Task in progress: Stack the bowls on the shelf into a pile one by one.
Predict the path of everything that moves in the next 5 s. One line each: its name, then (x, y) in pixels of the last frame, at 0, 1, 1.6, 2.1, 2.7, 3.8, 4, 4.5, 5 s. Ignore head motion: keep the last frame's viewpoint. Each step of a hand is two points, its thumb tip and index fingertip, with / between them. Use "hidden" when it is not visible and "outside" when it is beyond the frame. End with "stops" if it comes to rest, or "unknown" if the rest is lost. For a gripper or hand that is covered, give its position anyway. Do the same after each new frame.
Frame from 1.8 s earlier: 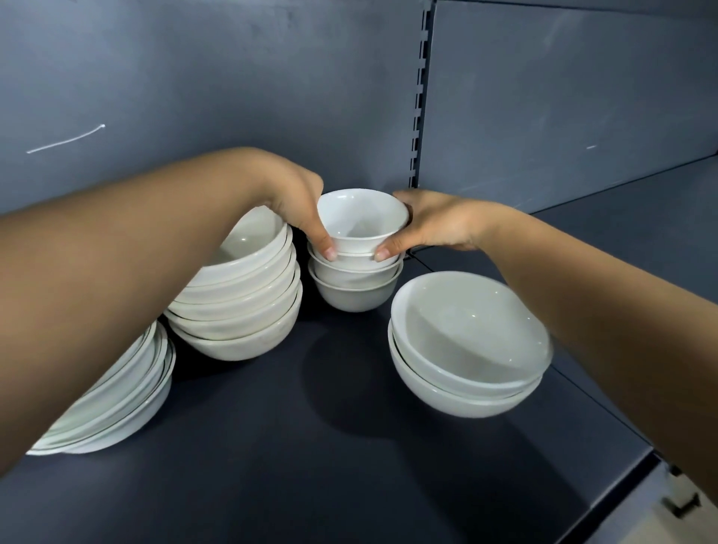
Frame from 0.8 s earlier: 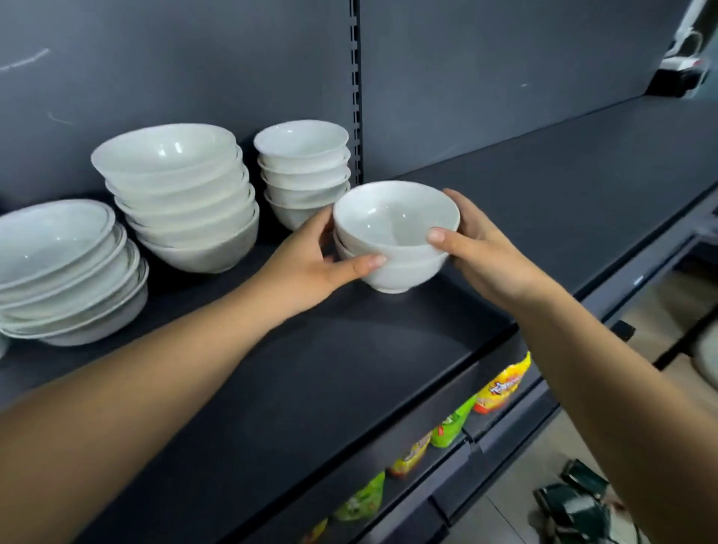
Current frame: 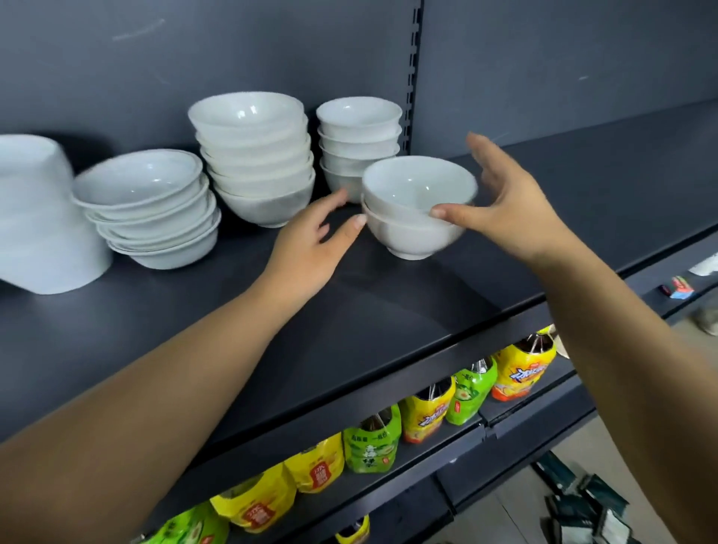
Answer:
cream ceramic bowl: hidden hidden hidden hidden hidden (36, 55) (132, 29) (229, 67) (233, 76)

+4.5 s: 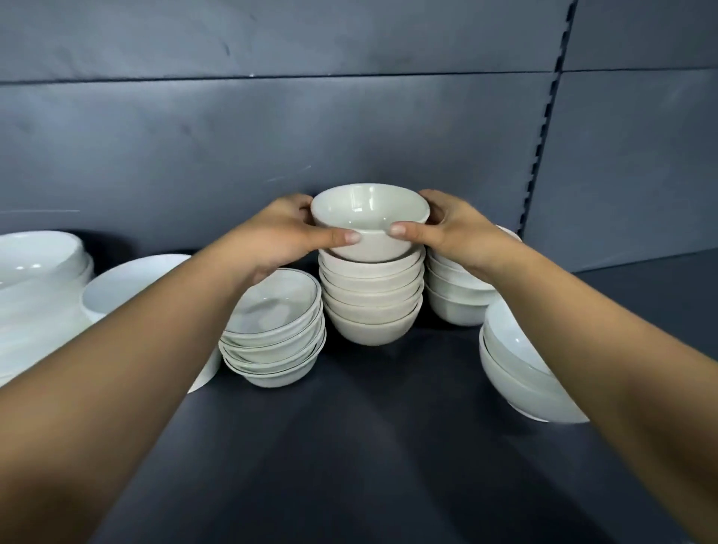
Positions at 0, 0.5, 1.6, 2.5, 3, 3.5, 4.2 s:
left hand: (360, 237)/(349, 212) (362, 252)/(346, 231) (102, 326)/(122, 325) unknown
right hand: (380, 229)/(388, 207) (383, 241)/(394, 228) (147, 307)/(168, 275) outside outside outside outside

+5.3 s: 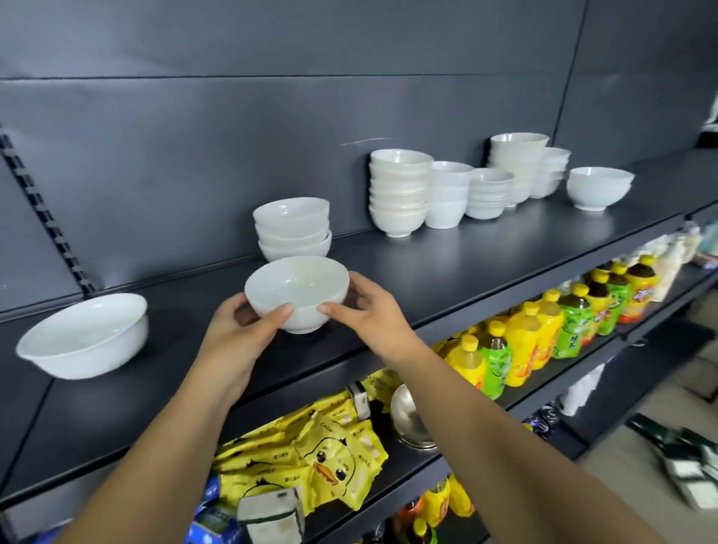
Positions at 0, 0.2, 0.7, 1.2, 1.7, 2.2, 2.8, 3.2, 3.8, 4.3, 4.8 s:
white footed bowl: (297, 292) (414, 256) (632, 239) (678, 187) (634, 145) (598, 159) (604, 166) (600, 168) (598, 168) (592, 170) (601, 165)
left hand: (287, 302)/(273, 285) (407, 272)/(392, 246) (652, 250)/(590, 233) (697, 185)/(652, 180) (651, 150)/(614, 133) (625, 161)/(581, 154) (628, 172)/(595, 161) (632, 182)/(594, 160) (630, 178)/(595, 162) (626, 177)/(582, 163) (600, 149)/(602, 149)
right hand: (321, 308)/(327, 278) (435, 279)/(443, 244) (679, 249)/(658, 226) (708, 193)/(700, 179) (657, 152)/(661, 137) (624, 162)/(610, 147) (631, 170)/(613, 155) (626, 177)/(606, 160) (627, 172)/(608, 159) (629, 173)/(607, 159) (629, 139)/(608, 133)

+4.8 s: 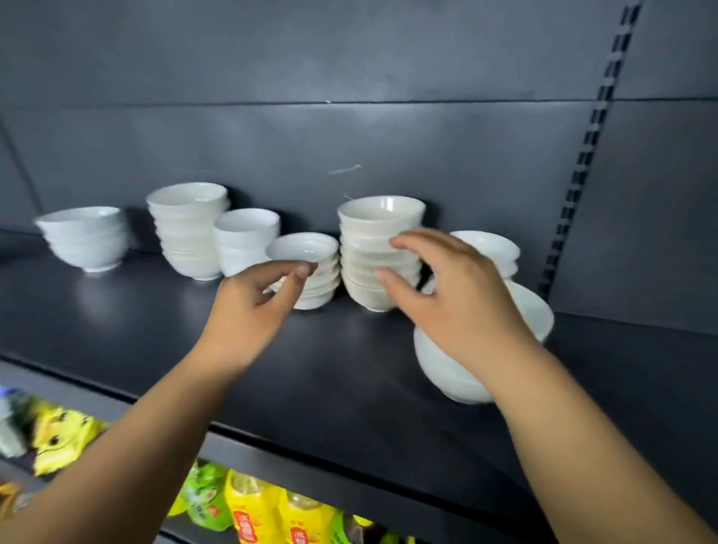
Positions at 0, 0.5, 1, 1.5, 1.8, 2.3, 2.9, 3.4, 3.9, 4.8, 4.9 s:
small white flared bowl: hidden outside outside outside outside outside outside outside outside (366, 210) (414, 198)
left hand: (313, 265)/(322, 267) outside outside outside outside outside outside outside outside (314, 211)/(363, 196) (391, 204)/(401, 194)
right hand: (376, 268)/(388, 242) (16, 336)/(40, 328) outside outside outside outside outside outside outside (355, 235)/(399, 202) (420, 213)/(445, 180)

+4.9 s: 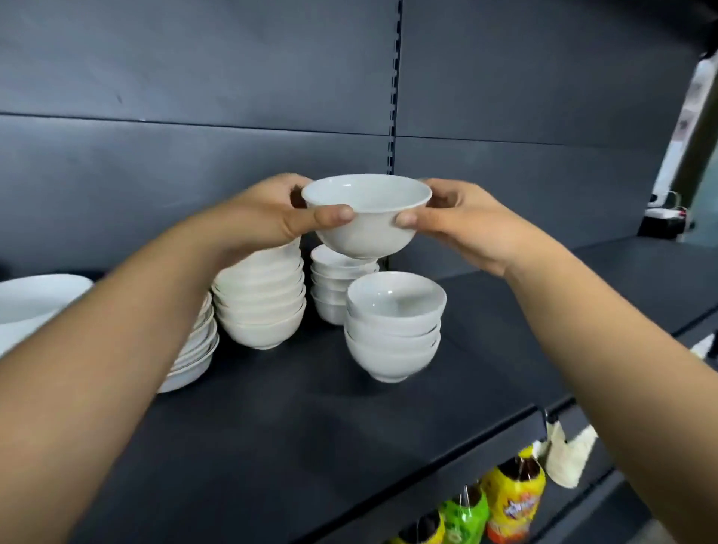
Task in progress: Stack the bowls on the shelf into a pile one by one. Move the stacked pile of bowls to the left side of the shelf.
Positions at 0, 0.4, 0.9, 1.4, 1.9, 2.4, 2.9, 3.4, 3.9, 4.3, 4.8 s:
small white flared bowl: (366, 214) (364, 206) (352, 237) (348, 244) (377, 235) hidden hidden hidden hidden hidden hidden
left hand: (378, 220)/(352, 213) (372, 217)/(347, 208) (364, 247)/(327, 254) (360, 255)/(323, 262) (306, 202)/(316, 201) outside unknown
right hand: (389, 225)/(383, 197) (382, 220)/(368, 198) (367, 249)/(355, 224) (359, 258)/(351, 236) (351, 214)/(332, 191) outside unknown

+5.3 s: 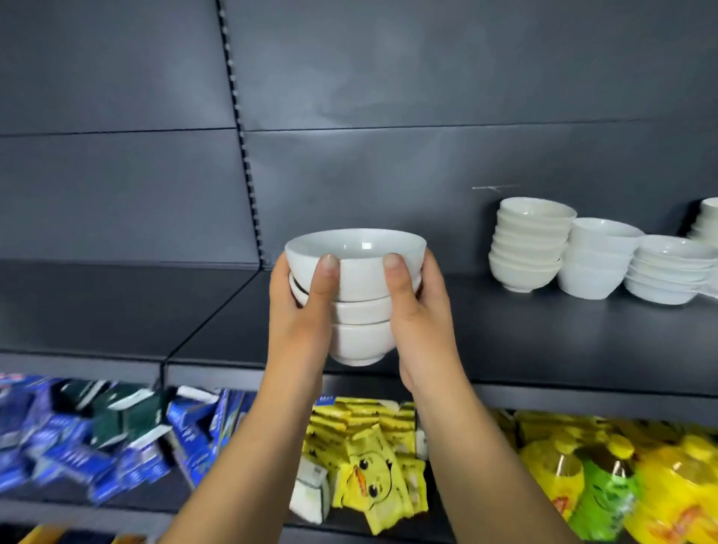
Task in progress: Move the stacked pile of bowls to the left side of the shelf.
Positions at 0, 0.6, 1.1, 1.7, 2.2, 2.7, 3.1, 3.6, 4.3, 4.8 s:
stack of three white bowls: (356, 294) outside outside outside outside outside outside outside stops
left hand: (338, 257)/(327, 244) outside unknown
right hand: (382, 261)/(380, 240) outside outside outside outside outside outside outside outside outside

